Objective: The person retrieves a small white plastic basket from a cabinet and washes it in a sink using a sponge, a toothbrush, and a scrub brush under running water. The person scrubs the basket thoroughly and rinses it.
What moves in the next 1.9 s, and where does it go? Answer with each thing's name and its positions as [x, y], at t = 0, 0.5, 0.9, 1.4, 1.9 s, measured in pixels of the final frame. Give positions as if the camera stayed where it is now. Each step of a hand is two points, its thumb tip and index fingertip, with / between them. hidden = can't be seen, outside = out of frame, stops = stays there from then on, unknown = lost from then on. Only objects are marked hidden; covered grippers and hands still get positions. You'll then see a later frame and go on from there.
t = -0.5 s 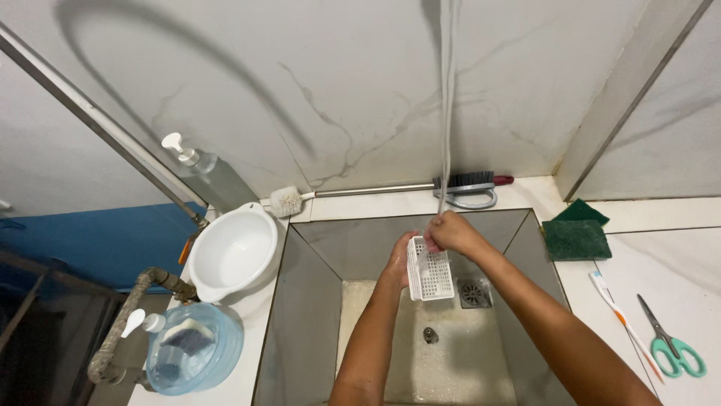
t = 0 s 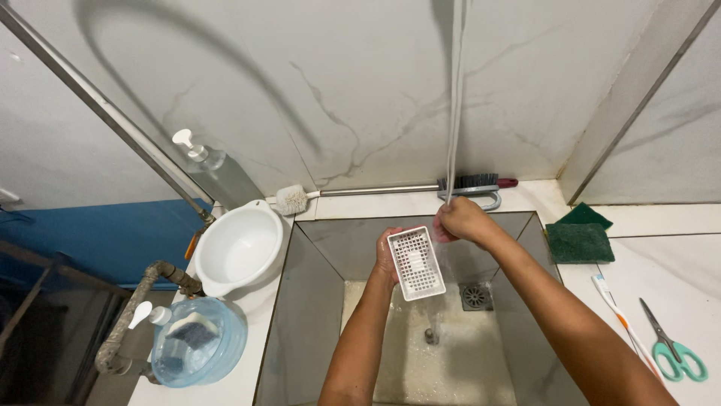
small white plastic basket: [416, 264] [448, 242] [448, 262] [462, 257] [422, 266]
left hand: [400, 228]/[422, 228] [412, 225]/[428, 230] [433, 229]/[458, 240] [440, 235]/[460, 245] [407, 243]/[411, 258]
right hand: [443, 211]/[434, 227] [427, 243]/[433, 233] [452, 241]/[453, 240] [486, 244]/[482, 238] [430, 236]/[422, 238]

